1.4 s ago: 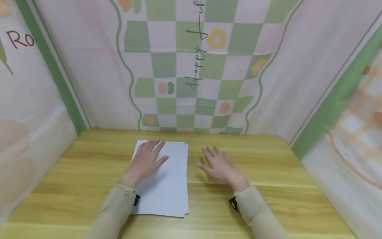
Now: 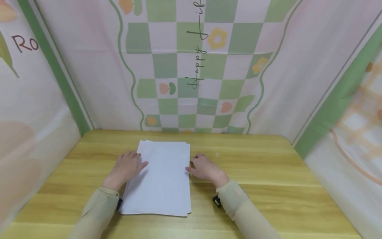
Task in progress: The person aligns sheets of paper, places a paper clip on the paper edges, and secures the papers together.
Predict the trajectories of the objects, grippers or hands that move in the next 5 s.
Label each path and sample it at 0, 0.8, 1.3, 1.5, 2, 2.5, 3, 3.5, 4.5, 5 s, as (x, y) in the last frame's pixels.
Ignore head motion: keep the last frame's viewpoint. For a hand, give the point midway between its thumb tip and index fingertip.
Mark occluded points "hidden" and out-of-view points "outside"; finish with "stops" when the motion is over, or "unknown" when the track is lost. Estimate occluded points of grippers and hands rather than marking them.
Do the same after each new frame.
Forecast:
left hand: (151, 159) (145, 164) stops

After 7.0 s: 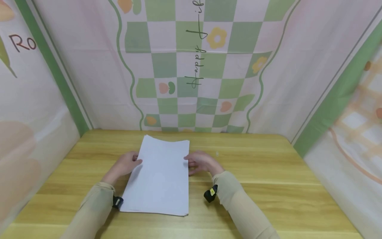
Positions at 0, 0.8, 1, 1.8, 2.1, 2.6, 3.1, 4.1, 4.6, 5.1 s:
stack of white paper sheets: (161, 174) (162, 174) (162, 175) (163, 171) (162, 169) (162, 166) (163, 163) (162, 158) (162, 156) (163, 154)
left hand: (149, 158) (148, 162) (148, 162) (148, 159) (147, 156) (145, 154) (146, 152) (145, 146) (145, 144) (146, 143)
right hand: (194, 158) (192, 161) (192, 163) (192, 162) (192, 160) (192, 156) (193, 153) (194, 145) (193, 142) (194, 140)

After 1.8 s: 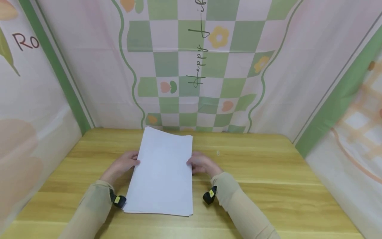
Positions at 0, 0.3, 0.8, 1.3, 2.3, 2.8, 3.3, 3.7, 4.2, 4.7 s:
stack of white paper sheets: (164, 170) (164, 168) (164, 165) (165, 162) (164, 157) (164, 155) (164, 153) (164, 150) (164, 149) (163, 147)
left hand: (149, 158) (148, 155) (147, 153) (148, 151) (147, 145) (147, 143) (148, 142) (148, 141) stops
right hand: (193, 161) (193, 160) (193, 155) (194, 153) (195, 145) (195, 141) (196, 139) (196, 136) stops

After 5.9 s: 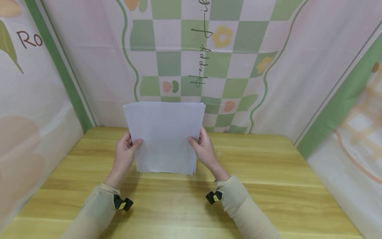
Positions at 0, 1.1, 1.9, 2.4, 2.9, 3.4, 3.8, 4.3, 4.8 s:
left hand: (148, 134) (149, 135) (151, 136) (152, 139) (153, 140) (155, 139) (155, 138) (155, 140) (155, 142)
right hand: (198, 129) (198, 129) (197, 133) (195, 136) (196, 137) (197, 135) (198, 135) (197, 137) (196, 138)

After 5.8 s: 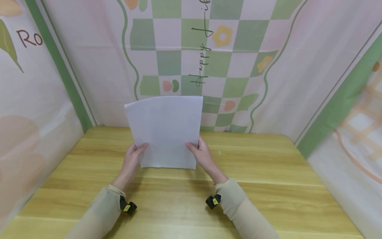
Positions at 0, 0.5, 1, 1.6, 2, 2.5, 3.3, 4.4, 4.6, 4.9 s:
left hand: (155, 141) (155, 141) (153, 146) (153, 152) (153, 154) (154, 154) (153, 148) stops
right hand: (195, 137) (198, 138) (198, 145) (198, 151) (199, 152) (200, 150) (200, 148) stops

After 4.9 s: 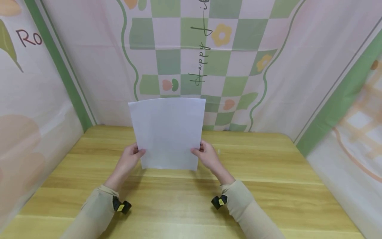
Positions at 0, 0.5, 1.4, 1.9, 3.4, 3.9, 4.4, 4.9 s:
left hand: (154, 145) (153, 142) (152, 140) (151, 140) (150, 134) (150, 133) (149, 130) (149, 130)
right hand: (199, 146) (199, 143) (199, 139) (199, 138) (199, 130) (199, 129) (200, 125) (199, 125)

